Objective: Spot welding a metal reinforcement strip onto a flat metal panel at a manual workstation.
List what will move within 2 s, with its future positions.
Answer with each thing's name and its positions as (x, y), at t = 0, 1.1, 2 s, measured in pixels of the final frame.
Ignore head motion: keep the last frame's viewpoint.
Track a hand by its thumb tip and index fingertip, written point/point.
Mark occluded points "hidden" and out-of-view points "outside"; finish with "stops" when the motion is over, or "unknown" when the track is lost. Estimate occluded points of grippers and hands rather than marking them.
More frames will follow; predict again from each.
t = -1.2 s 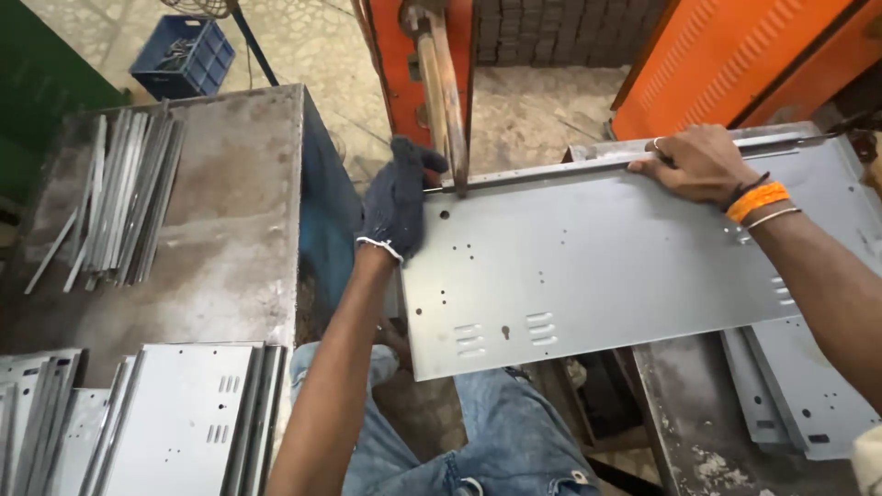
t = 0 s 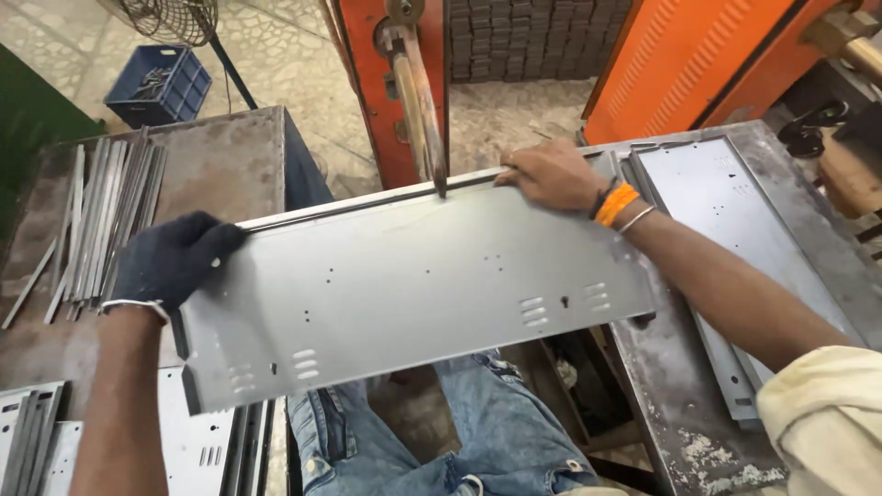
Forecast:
grey metal panel with reinforcement strip: (407, 282) (342, 302) (260, 331)
left hand: (244, 233)/(231, 235) (379, 204)/(364, 208) (325, 232)/(295, 240)
right hand: (501, 179)/(519, 176) (490, 177)/(494, 171) (468, 188)/(467, 178)

